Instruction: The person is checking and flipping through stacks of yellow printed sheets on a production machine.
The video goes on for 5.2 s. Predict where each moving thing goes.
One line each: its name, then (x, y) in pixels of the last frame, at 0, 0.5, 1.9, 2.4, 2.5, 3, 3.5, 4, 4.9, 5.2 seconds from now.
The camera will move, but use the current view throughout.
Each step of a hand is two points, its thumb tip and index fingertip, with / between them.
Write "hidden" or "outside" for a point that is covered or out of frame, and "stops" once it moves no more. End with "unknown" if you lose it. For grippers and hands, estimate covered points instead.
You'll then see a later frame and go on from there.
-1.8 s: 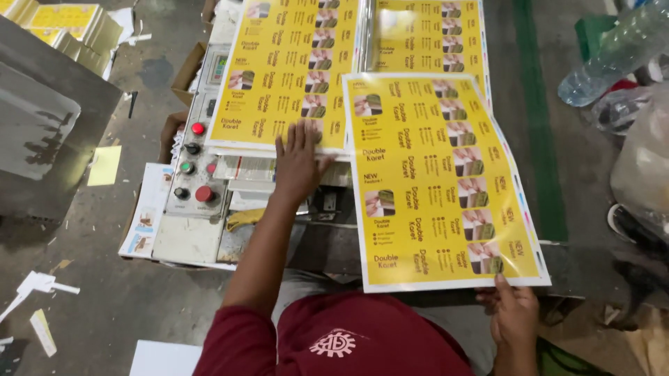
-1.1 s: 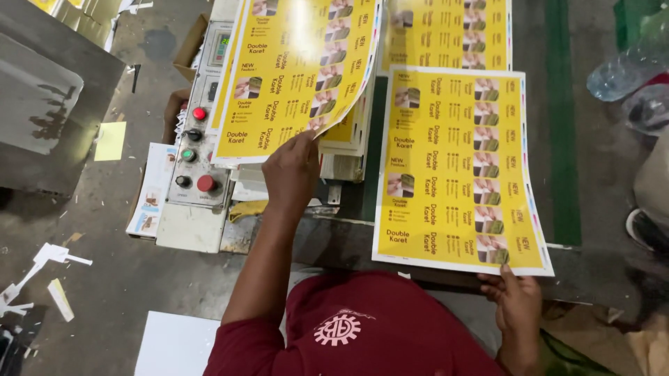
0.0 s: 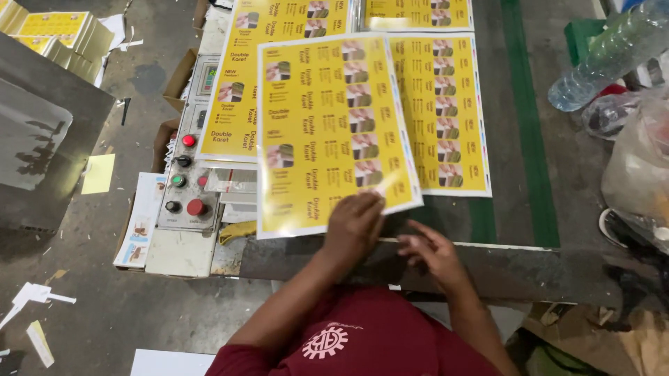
yellow printed sheet: (332, 132) (400, 152) (421, 144) (423, 56) (423, 56) (423, 56) (423, 56) (423, 56) hidden hidden
yellow printed sheet: (251, 68) (251, 68) (291, 109) (360, 134) (367, 141) (431, 166) (440, 182) (425, 160) (422, 55) (422, 55)
yellow printed sheet: hidden hidden (285, 76) (285, 76) (285, 76) (285, 76) (302, 86) (313, 102) (346, 145) (397, 159)
left hand: (383, 214)/(385, 202) (328, 173)/(321, 156) (313, 167)/(315, 163) (404, 232)/(404, 222) (415, 246)/(414, 229) (324, 176)/(303, 149) (301, 153)/(306, 152) (326, 169)/(324, 171) (409, 246)/(410, 227) (325, 169)/(326, 156)
right hand: (413, 239)/(413, 222) (468, 246)/(468, 232) (470, 231)/(472, 224) (414, 244)/(411, 230) (426, 237)/(423, 229) (492, 265)/(488, 257) (500, 281)/(495, 274) (479, 257)/(479, 251) (415, 229)/(414, 234) (476, 250)/(473, 247)

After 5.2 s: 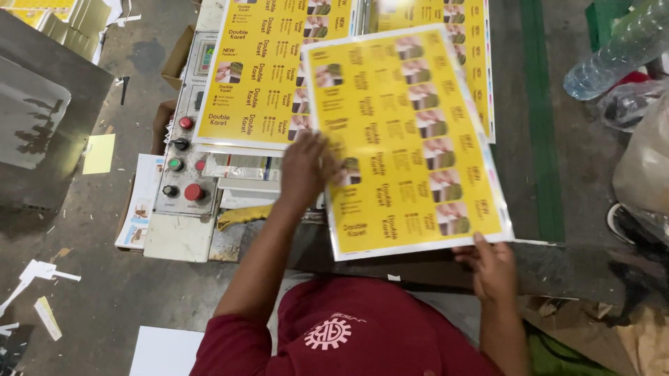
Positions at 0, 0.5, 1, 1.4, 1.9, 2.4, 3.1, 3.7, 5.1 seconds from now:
yellow printed sheet: (403, 144) (442, 164) (434, 159) (428, 128) (437, 29) (437, 29) (437, 29) (437, 29) hidden
yellow printed sheet: (270, 65) (270, 65) (294, 81) (298, 88) (356, 140) (435, 152) (444, 167) (432, 129) (432, 35)
yellow printed sheet: hidden hidden hidden (271, 66) (271, 66) (271, 66) (296, 70) (307, 91) (454, 157)
left hand: (327, 154)/(328, 140) (313, 163)/(305, 139) (311, 143)/(309, 147) (319, 163)/(318, 164) (422, 242)/(414, 227) (328, 149)/(311, 122) (308, 125)/(307, 138) (333, 164)/(332, 161) (331, 164)/(303, 129)
right hand: (481, 237)/(478, 234) (502, 261)/(499, 257) (488, 258)/(486, 256) (483, 225)/(483, 218) (425, 229)/(413, 234) (502, 246)/(501, 241) (502, 261)/(498, 259) (481, 210)/(479, 208) (509, 260)/(505, 251)

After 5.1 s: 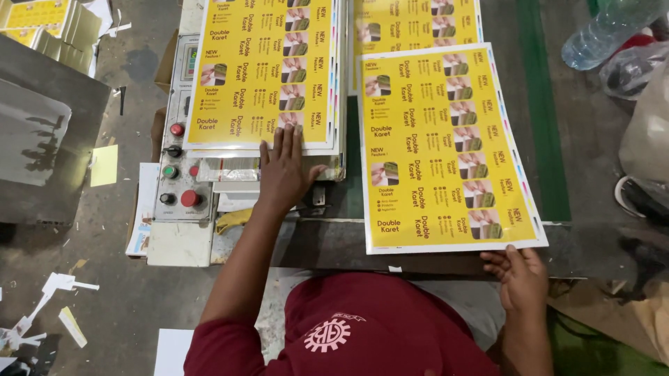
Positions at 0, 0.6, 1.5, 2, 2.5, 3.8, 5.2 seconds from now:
yellow printed sheet: (444, 149) (430, 151) (420, 20) (420, 20) (420, 20) (420, 20) hidden
yellow printed sheet: (267, 68) (268, 73) (335, 126) (403, 141) (434, 155) (409, 84) (409, 84)
yellow printed sheet: hidden hidden (229, 73) (229, 73) (229, 73) (239, 110) (428, 157)
yellow printed sheet: hidden hidden hidden hidden hidden (187, 72) (266, 74)
left hand: (324, 163)/(294, 129) (293, 128)/(293, 137) (402, 224)/(400, 219) (323, 151)/(324, 139) (309, 162)/(299, 143) (338, 183)/(339, 177) (299, 151)/(300, 145)
right hand: (511, 249)/(507, 240) (494, 251)/(492, 242) (413, 234)/(410, 220) (484, 232)/(479, 229) (503, 258)/(497, 254) (449, 214)/(448, 202) (503, 254)/(499, 247)

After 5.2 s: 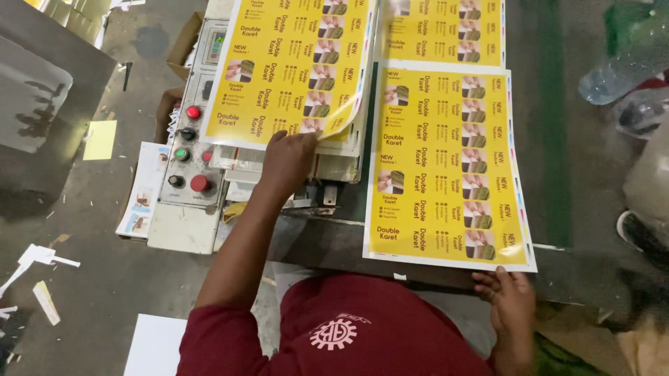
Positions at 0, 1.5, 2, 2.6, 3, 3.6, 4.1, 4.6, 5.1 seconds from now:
yellow printed sheet: (447, 165) (456, 19) (456, 19) (456, 19) (456, 19) hidden hidden hidden hidden
yellow printed sheet: (291, 65) (426, 152) (459, 166) (450, 140) (468, 44) stops
yellow printed sheet: hidden (283, 59) (292, 65) (308, 85) (330, 101) (396, 142) (451, 162) (443, 166) (437, 129)
yellow printed sheet: hidden hidden hidden (246, 66) (246, 66) (246, 66) (246, 66) (308, 58) (320, 85)
left hand: (312, 147)/(313, 141) (329, 144)/(318, 122) (307, 157)/(308, 139) (338, 163)/(338, 159) (364, 192)/(365, 185) (372, 184)/(372, 173) (331, 162)/(306, 129) (309, 125)/(308, 128) (337, 168)/(336, 168)
right hand: (502, 269)/(497, 262) (492, 256)/(488, 248) (501, 271)/(498, 267) (485, 237)/(485, 232) (469, 232)/(468, 219) (467, 239)/(462, 233) (505, 264)/(499, 259) (494, 267)/(487, 263) (481, 220)/(480, 215)

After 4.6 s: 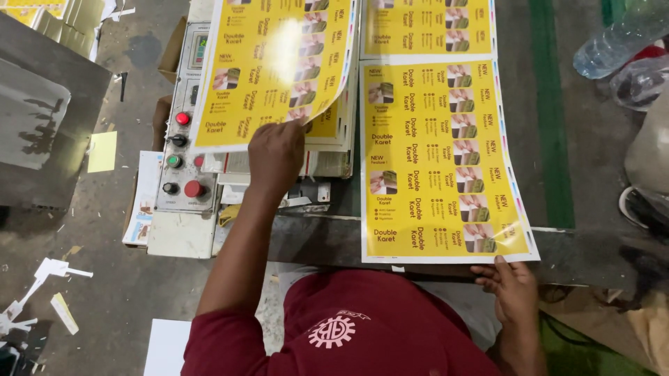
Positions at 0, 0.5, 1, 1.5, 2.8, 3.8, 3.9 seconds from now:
yellow printed sheet: (441, 160) (434, 122) (434, 13) (434, 13) (434, 13) hidden hidden
yellow printed sheet: (276, 65) (294, 90) (348, 127) (415, 143) (432, 126) (432, 14) (432, 14)
yellow printed sheet: hidden (257, 63) (257, 63) (257, 63) (291, 84) (419, 147) (435, 149)
left hand: (301, 126)/(300, 130) (332, 168)/(331, 168) (416, 225)/(408, 222) (328, 145)/(324, 133) (321, 155)/(322, 152) (324, 156)/(325, 138) (322, 152)/(305, 126)
right hand: (499, 259)/(493, 255) (484, 212)/(483, 207) (424, 231)/(418, 222) (490, 243)/(486, 239) (494, 217)/(490, 216) (494, 244)/(489, 236) (504, 250)/(500, 244)

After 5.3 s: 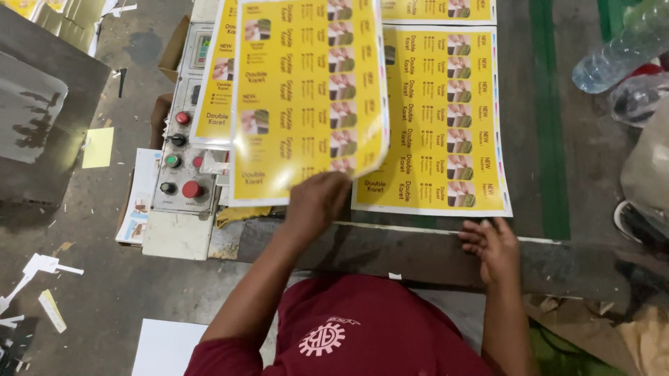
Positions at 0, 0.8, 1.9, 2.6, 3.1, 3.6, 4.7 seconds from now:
yellow printed sheet: (308, 99) (411, 147) (443, 157) (457, 82) stops
yellow printed sheet: (215, 78) (215, 78) (296, 83) (317, 104) (365, 132) (438, 159) (432, 118)
yellow printed sheet: hidden hidden (245, 75) (245, 75) (245, 75) (245, 75) (297, 87)
left hand: (347, 187)/(346, 181) (343, 167)/(342, 147) (319, 153)/(316, 154) (356, 189)/(356, 182) (372, 197)/(369, 187) (333, 163)/(302, 128) (315, 158)/(316, 156)
right hand: (487, 223)/(495, 212) (483, 244)/(481, 241) (488, 260)/(485, 255) (447, 234)/(446, 222) (444, 231)/(438, 225) (505, 261)/(499, 255) (487, 215)/(488, 209)

